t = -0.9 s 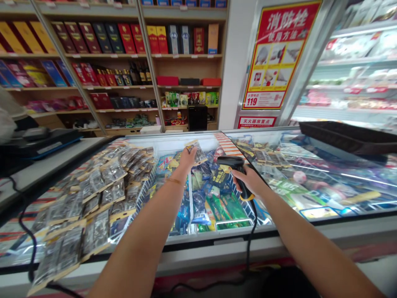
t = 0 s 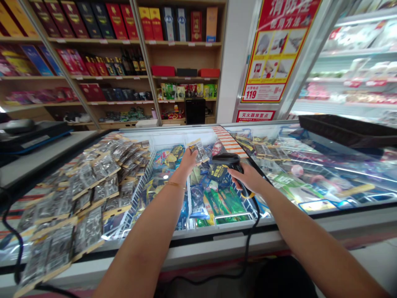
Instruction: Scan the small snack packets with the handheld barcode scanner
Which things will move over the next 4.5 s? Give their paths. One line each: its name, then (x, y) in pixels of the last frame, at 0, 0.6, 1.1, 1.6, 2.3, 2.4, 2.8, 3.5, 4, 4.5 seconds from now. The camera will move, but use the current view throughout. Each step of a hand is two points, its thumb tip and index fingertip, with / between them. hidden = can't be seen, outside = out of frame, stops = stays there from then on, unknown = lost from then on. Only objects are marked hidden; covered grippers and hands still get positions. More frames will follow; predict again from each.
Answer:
black and yellow barcode scanner: (234, 166) (292, 156) (319, 155) (246, 151) (234, 160) (235, 159) (236, 159) (230, 162) (244, 157) (326, 157)
small clear snack packet with tan edges: (198, 152) (235, 148) (265, 145) hidden hidden hidden hidden hidden hidden hidden
small clear snack packet with tan edges: hidden hidden hidden hidden (109, 138) (112, 132) (182, 130) (195, 146) (199, 147) (260, 139)
right hand: (225, 171)/(233, 174) (281, 158)/(289, 163) (305, 155)/(313, 162) (237, 152)/(244, 156) (225, 162)/(231, 166) (226, 162)/(231, 165) (227, 162)/(234, 166) (223, 167)/(228, 170) (236, 159)/(242, 163) (312, 157)/(319, 164)

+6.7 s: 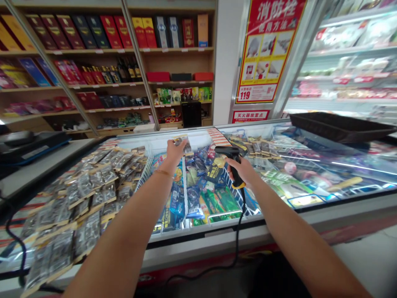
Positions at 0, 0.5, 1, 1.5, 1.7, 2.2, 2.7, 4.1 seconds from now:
black and yellow barcode scanner: (232, 157) (229, 159) (224, 164) (231, 160) (255, 153) (303, 153) (297, 150) (229, 161)
small clear snack packet with tan edges: (183, 145) (195, 152) (193, 153) (194, 152) (202, 150) (250, 147) hidden hidden
left hand: (185, 140)/(177, 141) (198, 155)/(191, 149) (196, 155)/(189, 149) (197, 155)/(191, 149) (206, 152)/(197, 145) (250, 151)/(243, 147) (262, 155)/(248, 145) (134, 159)/(122, 157)
right hand: (223, 159)/(229, 163) (221, 161)/(227, 165) (218, 169)/(224, 170) (223, 162)/(230, 164) (247, 155)/(253, 160) (291, 154)/(297, 161) (286, 151)/(291, 157) (220, 163)/(228, 167)

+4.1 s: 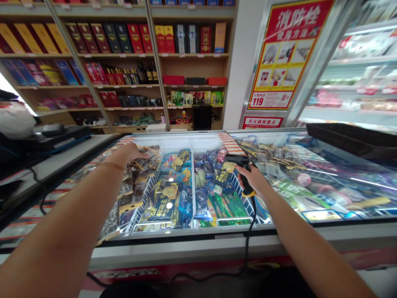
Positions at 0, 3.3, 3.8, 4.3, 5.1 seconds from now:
black and yellow barcode scanner: (242, 166) (231, 160) (230, 166) (232, 168) (231, 170)
small clear snack packet with tan edges: hidden hidden (152, 154) (190, 151) (199, 156)
left hand: (148, 156)/(139, 153) (169, 146)/(161, 141) (155, 162)/(146, 159) (190, 151)/(188, 149) (198, 158)/(197, 155)
right hand: (233, 167)/(240, 172) (223, 162)/(229, 165) (222, 167)/(228, 171) (224, 170)/(230, 173) (224, 173)/(230, 177)

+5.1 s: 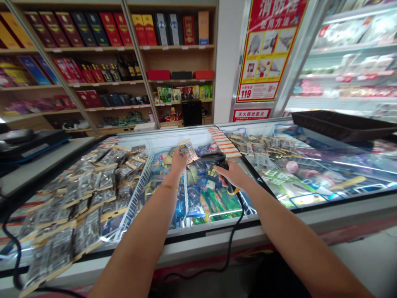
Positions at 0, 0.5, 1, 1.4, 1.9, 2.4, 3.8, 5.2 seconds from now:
black and yellow barcode scanner: (220, 164) (220, 161) (220, 162) (223, 159) (306, 147) (280, 147) (219, 155) (220, 157)
small clear snack packet with tan edges: (188, 152) (187, 151) (188, 151) (187, 151) (241, 143) hidden hidden hidden
left hand: (187, 155)/(186, 152) (187, 155)/(186, 151) (186, 155)/(186, 150) (186, 155)/(186, 151) (241, 142)/(233, 136) (234, 142)/(231, 136) unknown
right hand: (213, 168)/(219, 172) (214, 166)/(220, 170) (214, 167)/(220, 171) (217, 163)/(222, 166) (293, 148)/(302, 154) (270, 149)/(277, 154) (211, 159)/(218, 163) (212, 162)/(220, 165)

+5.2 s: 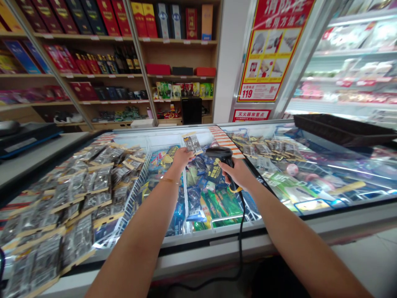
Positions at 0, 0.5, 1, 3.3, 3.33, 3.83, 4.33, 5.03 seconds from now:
black and yellow barcode scanner: (225, 159) (284, 150) (305, 153) (220, 158) (219, 157) (216, 161) (217, 160) (302, 153)
small clear snack packet with tan edges: (192, 144) (226, 146) hidden hidden hidden hidden hidden hidden
small clear snack packet with tan edges: hidden hidden hidden (182, 146) (182, 146) (180, 146) (181, 145) (244, 145)
left hand: (195, 153)/(194, 152) (226, 150)/(220, 145) unknown
right hand: (216, 164)/(224, 168) (271, 151)/(279, 156) (294, 153)/(301, 159) (212, 160)/(218, 163) (212, 161)/(218, 163) (209, 165)/(215, 167) (210, 165)/(216, 167) (288, 154)/(297, 159)

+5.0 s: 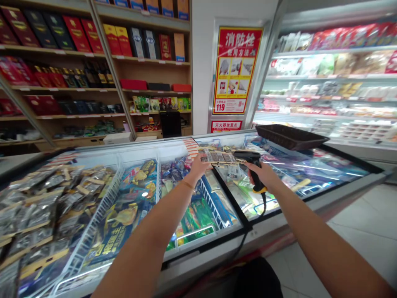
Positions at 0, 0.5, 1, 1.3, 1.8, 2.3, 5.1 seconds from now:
black and yellow barcode scanner: (252, 162) (269, 162) (249, 162) (207, 163) (189, 172) (189, 173) (244, 162)
small clear snack packet with tan edges: (212, 157) (228, 158) hidden hidden hidden hidden hidden
small clear snack packet with tan edges: hidden hidden hidden hidden hidden (55, 155) (211, 156)
left hand: (210, 165)/(207, 157) (226, 165)/(222, 156) (206, 162)/(197, 153) (152, 160)/(144, 152) (50, 175)/(35, 177) (53, 162)/(43, 161) (208, 151)/(206, 149)
right hand: (243, 164)/(250, 168) (259, 163)/(265, 168) (240, 162)/(246, 166) (198, 164)/(205, 168) (180, 175)/(188, 177) (180, 177)/(187, 179) (236, 163)/(241, 167)

